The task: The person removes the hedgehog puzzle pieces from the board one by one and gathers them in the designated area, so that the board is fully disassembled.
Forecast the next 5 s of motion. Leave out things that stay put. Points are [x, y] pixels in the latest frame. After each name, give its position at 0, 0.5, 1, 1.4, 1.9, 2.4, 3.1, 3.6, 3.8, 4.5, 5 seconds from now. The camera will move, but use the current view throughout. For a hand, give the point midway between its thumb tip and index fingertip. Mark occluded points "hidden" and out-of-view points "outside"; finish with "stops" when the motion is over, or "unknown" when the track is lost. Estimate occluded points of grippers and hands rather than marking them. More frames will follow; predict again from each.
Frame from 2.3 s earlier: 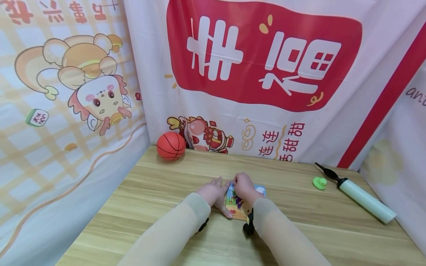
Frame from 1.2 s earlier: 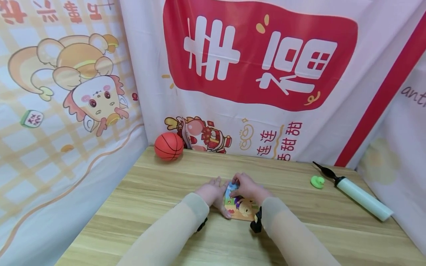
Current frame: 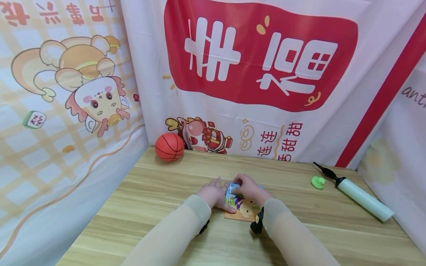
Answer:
blue and green puzzle piece: [234, 188] [236, 185] [273, 186] [285, 195] stops
right hand: [229, 187] [233, 182] [268, 180] [281, 190] [284, 189] [259, 181] [236, 192] [236, 191] [236, 190] [240, 190] [242, 190]

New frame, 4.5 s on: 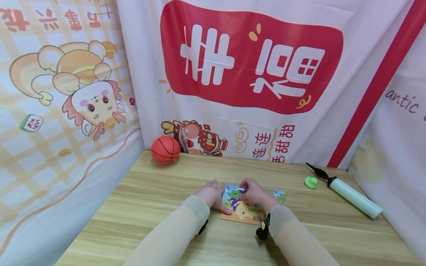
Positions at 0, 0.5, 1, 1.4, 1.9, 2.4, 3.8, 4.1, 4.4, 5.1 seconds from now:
purple and green puzzle piece: [240, 191] [241, 190] [245, 190] [268, 186] [301, 199] stops
pale blue, purple and pink puzzle piece: [254, 194] [254, 194] [254, 194] [254, 194] [254, 194] [254, 194] [253, 194] [253, 194] [253, 193] [299, 185]
right hand: [235, 191] [237, 191] [242, 186] [265, 182] [299, 195] [300, 191] [244, 197] [244, 196] [245, 194] [292, 185]

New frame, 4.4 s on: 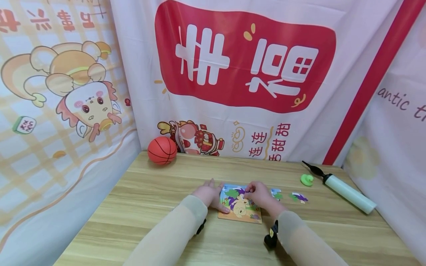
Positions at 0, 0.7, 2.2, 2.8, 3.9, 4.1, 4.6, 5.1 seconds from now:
pale blue, purple and pink puzzle piece: [250, 192] [295, 183] [322, 203] stops
right hand: [242, 193] [288, 183] [234, 193] [227, 198] [228, 195] [228, 194] stops

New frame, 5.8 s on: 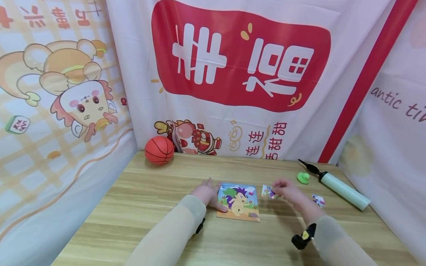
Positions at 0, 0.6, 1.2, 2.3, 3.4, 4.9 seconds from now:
purple, green and cream puzzle piece: [269, 191] [278, 209] stops
cream hedgehog-face puzzle piece: [238, 202] [238, 202] [238, 202] [238, 202] [239, 200] [302, 215]
right hand: [268, 189] [277, 204] [253, 192] [234, 199] [238, 193] [300, 209]

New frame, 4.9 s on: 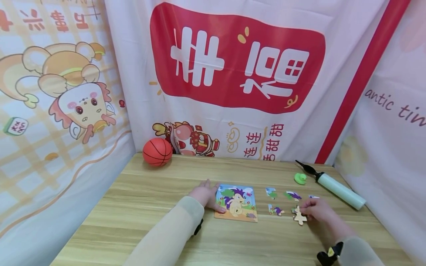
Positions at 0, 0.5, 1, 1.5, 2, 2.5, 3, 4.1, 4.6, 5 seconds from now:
cream and light green puzzle piece: [248, 204] [248, 204] [248, 204] [248, 204] [248, 204] [248, 204] [246, 202] [274, 191] [324, 218] [322, 223]
right hand: [297, 210] [296, 205] [260, 190] [241, 202] [242, 203] [241, 202] [243, 197] [273, 187] [323, 212] [321, 217]

